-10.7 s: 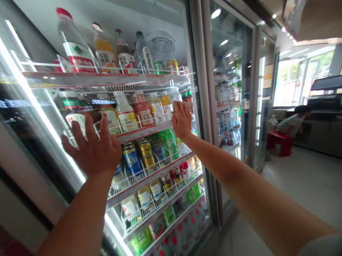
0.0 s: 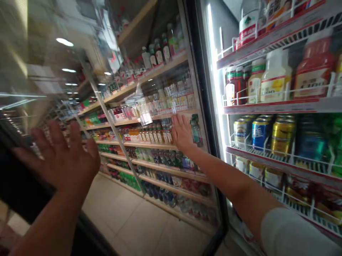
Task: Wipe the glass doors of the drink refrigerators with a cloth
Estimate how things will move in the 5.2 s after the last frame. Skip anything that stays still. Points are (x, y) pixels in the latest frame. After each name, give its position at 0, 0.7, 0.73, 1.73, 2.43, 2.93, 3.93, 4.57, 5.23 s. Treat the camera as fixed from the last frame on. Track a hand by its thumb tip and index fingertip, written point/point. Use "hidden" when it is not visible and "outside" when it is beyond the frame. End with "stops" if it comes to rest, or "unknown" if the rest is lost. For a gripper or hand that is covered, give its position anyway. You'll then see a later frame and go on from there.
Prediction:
small whitish cloth: (181, 121) (168, 115) (175, 108) (183, 102) (181, 101) (187, 100) (169, 106) (167, 106) (180, 104)
black-framed glass refrigerator door: (128, 128) (115, 123) (115, 123) (118, 121) (120, 119) hidden hidden hidden (122, 119)
right hand: (174, 130)/(173, 118) (165, 123)/(159, 112) (170, 118)/(167, 107) (173, 110)/(172, 97) (172, 109)/(170, 97) (176, 106)/(178, 95) (167, 114)/(161, 104) (166, 116)/(160, 105) (171, 114)/(167, 101)

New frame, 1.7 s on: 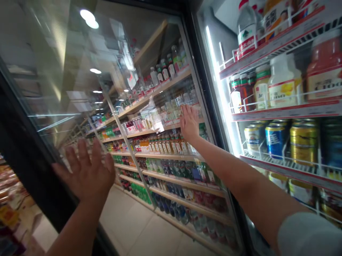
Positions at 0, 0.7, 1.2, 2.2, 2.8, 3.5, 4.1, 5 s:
small whitish cloth: (189, 112) (187, 112) (193, 111) (177, 117) (174, 118) (187, 115) (182, 122) (148, 139)
right hand: (180, 121)/(178, 109) (180, 120)/(177, 109) (183, 117)/(184, 106) (175, 125)/(169, 116) (174, 127)/(168, 117) (179, 125)/(175, 113) (179, 127)/(174, 117) (143, 153)/(135, 139)

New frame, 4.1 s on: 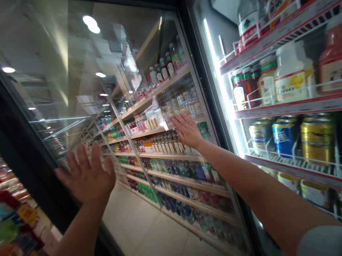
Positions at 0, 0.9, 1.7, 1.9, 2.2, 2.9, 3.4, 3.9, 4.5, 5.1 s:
small whitish cloth: (182, 122) (147, 141) (134, 157) (128, 159) (62, 133) (115, 133) (104, 112) (94, 100) (80, 101) (121, 120)
black-framed glass refrigerator door: (134, 135) (132, 137) (134, 136) (135, 142) (145, 143) (144, 142) (141, 140) (142, 138) (141, 138) (145, 140)
left hand: (112, 160)/(95, 145) (111, 162)/(96, 146) (138, 170)/(140, 155) (142, 168)/(136, 153) (97, 139)/(86, 121) (122, 134)/(120, 119) (119, 117)/(114, 102) (114, 106)/(103, 90) (106, 99)/(81, 85) (130, 121)/(122, 105)
right hand: (179, 128)/(173, 117) (143, 156)/(133, 142) (169, 159)/(165, 145) (169, 160)/(165, 146) (169, 161)/(167, 147) stops

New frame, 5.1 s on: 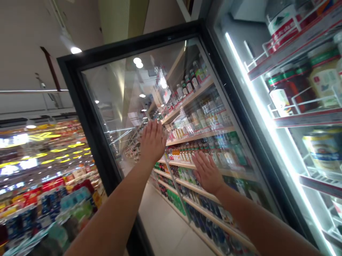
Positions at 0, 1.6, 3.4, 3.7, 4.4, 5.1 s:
small whitish cloth: (156, 132) (156, 149) (159, 162) (157, 164) (173, 131) (193, 95)
black-framed glass refrigerator door: (174, 149) (185, 148) (179, 149) (180, 148) (177, 151) (178, 148)
left hand: (162, 133)/(156, 120) (165, 149)/(158, 135) unknown
right hand: (194, 171)/(191, 158) (197, 146)/(195, 133) (163, 169)/(157, 163) (162, 170)/(151, 160) (178, 136)/(169, 128) (190, 103)/(187, 92)

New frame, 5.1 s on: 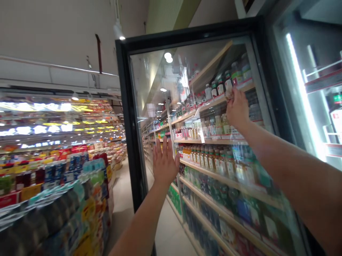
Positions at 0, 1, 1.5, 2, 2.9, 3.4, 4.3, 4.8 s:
small whitish cloth: (231, 95) (243, 97) (239, 93) (223, 99) (241, 114) (241, 109) (222, 116) (236, 99)
black-framed glass refrigerator door: (203, 146) (202, 145) (202, 146) (201, 147) (195, 148) stops
left hand: (178, 154)/(170, 139) (178, 154)/(170, 139) (178, 153)/(170, 139) (178, 154)/(170, 139) (175, 126)/(168, 113) stops
right hand: (226, 103)/(224, 91) (233, 103)/(234, 89) (230, 101)/(232, 88) (218, 108)/(216, 94) (237, 125)/(234, 113) (236, 122)/(235, 106) (226, 126)/(221, 112) (225, 109)/(224, 94)

